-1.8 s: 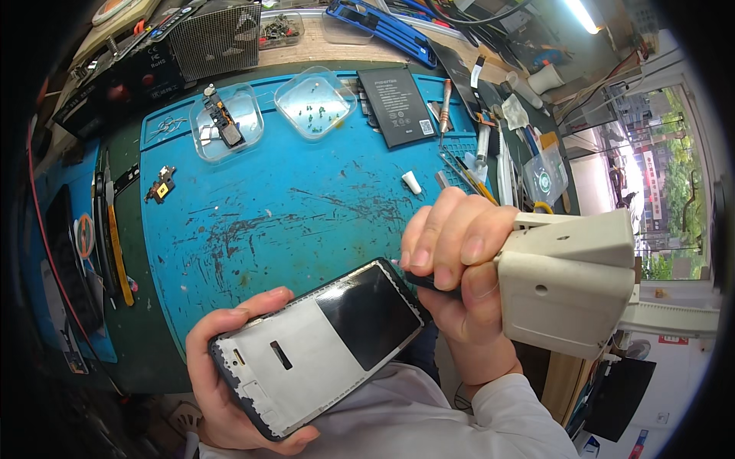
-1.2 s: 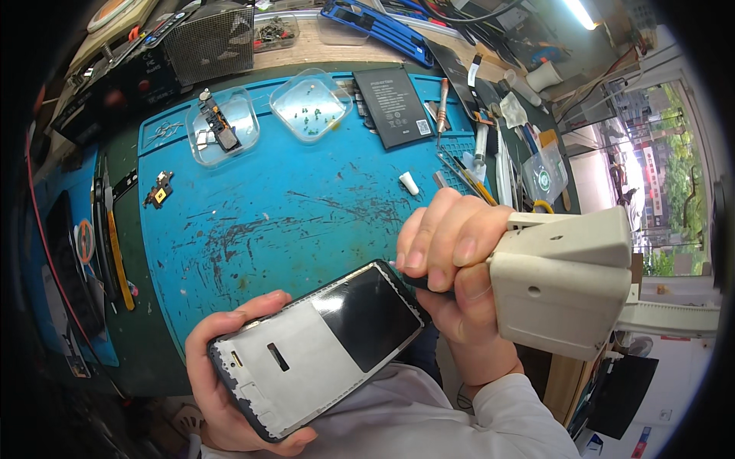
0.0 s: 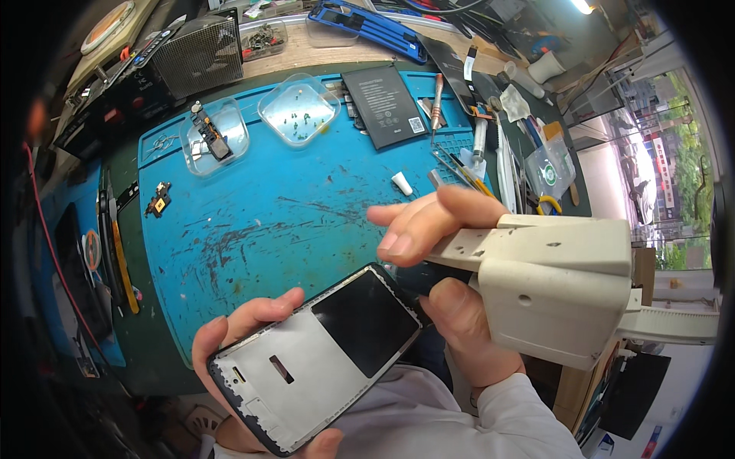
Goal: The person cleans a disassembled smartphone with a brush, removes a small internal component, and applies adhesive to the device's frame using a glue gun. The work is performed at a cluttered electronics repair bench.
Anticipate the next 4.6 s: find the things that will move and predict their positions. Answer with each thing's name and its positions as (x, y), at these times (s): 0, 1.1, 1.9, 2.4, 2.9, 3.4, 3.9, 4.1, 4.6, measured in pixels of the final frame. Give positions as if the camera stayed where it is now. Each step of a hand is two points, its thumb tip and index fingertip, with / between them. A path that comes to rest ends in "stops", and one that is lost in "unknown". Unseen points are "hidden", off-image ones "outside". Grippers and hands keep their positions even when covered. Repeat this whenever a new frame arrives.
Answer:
beige glue gun: (534, 287) (531, 314) (536, 316) (535, 318) (538, 318) (540, 316) (544, 316) (548, 319) (551, 316)
left hand: (349, 457)/(204, 306) (370, 457)/(221, 322) unknown
right hand: (446, 329)/(440, 185) (448, 340)/(449, 292) (456, 319)/(435, 294) (457, 321)/(431, 301) (427, 322)/(437, 304) (421, 322)/(441, 300) (451, 328)/(447, 299) (456, 330)/(449, 301) (459, 345)/(460, 310)

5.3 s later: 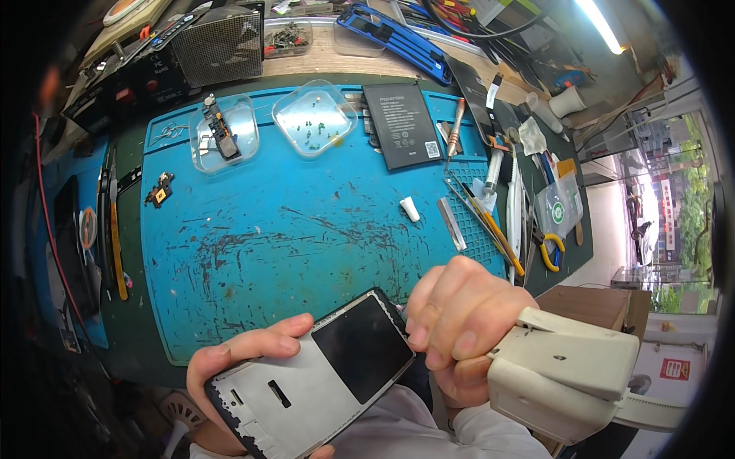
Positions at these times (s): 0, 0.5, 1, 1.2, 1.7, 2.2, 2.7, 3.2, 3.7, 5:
beige glue gun: (544, 371) (547, 370) (549, 364) (550, 364) (551, 365) (550, 375) (551, 375) (559, 364) (562, 342) (561, 341)
left hand: outside/(223, 336) outside/(223, 338) (358, 455)/(223, 347) (353, 442)/(222, 350) (355, 443)/(219, 348) outside/(218, 338) outside/(217, 332) outside/(209, 338) outside/(208, 326) outside/(202, 320)
right hand: (449, 389)/(457, 352) (451, 390)/(462, 349) (463, 383)/(471, 342) (466, 381)/(470, 343) (461, 380)/(471, 344) (461, 389)/(471, 359) (459, 389)/(472, 358) (474, 378)/(481, 349) (443, 360)/(481, 341) (483, 384)/(486, 346)

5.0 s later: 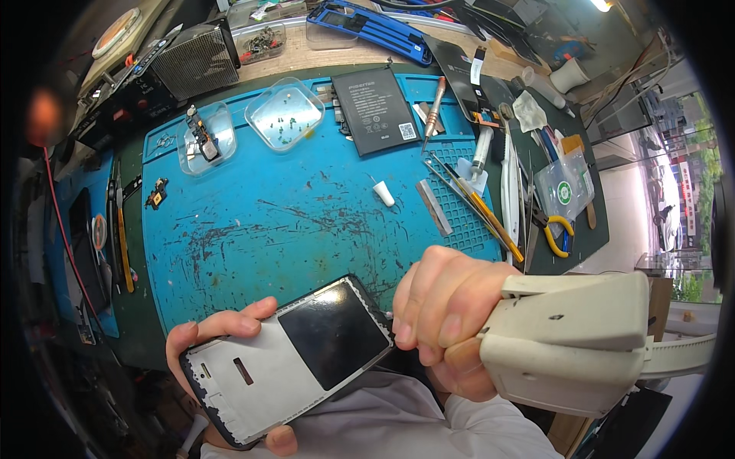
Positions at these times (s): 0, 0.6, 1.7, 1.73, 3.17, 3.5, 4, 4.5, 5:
smartphone frame: (284, 359) (283, 360) (296, 377) (296, 377) (303, 378) stops
beige glue gun: (540, 340) (545, 341) (507, 408) (507, 409) (510, 407) (512, 405) (513, 402) (516, 399) (520, 398)
left hand: (298, 452)/(185, 304) (297, 450)/(181, 308) outside/(162, 364) outside/(162, 364) (364, 455)/(172, 370) (363, 455)/(174, 370) (374, 455)/(170, 366) stops
right hand: (436, 382)/(448, 340) (451, 380)/(463, 341) (450, 425)/(456, 394) (449, 425)/(455, 394) (427, 415)/(449, 390) (424, 416)/(449, 390) (440, 414)/(454, 386) (454, 415)/(462, 384) (457, 416)/(464, 384)

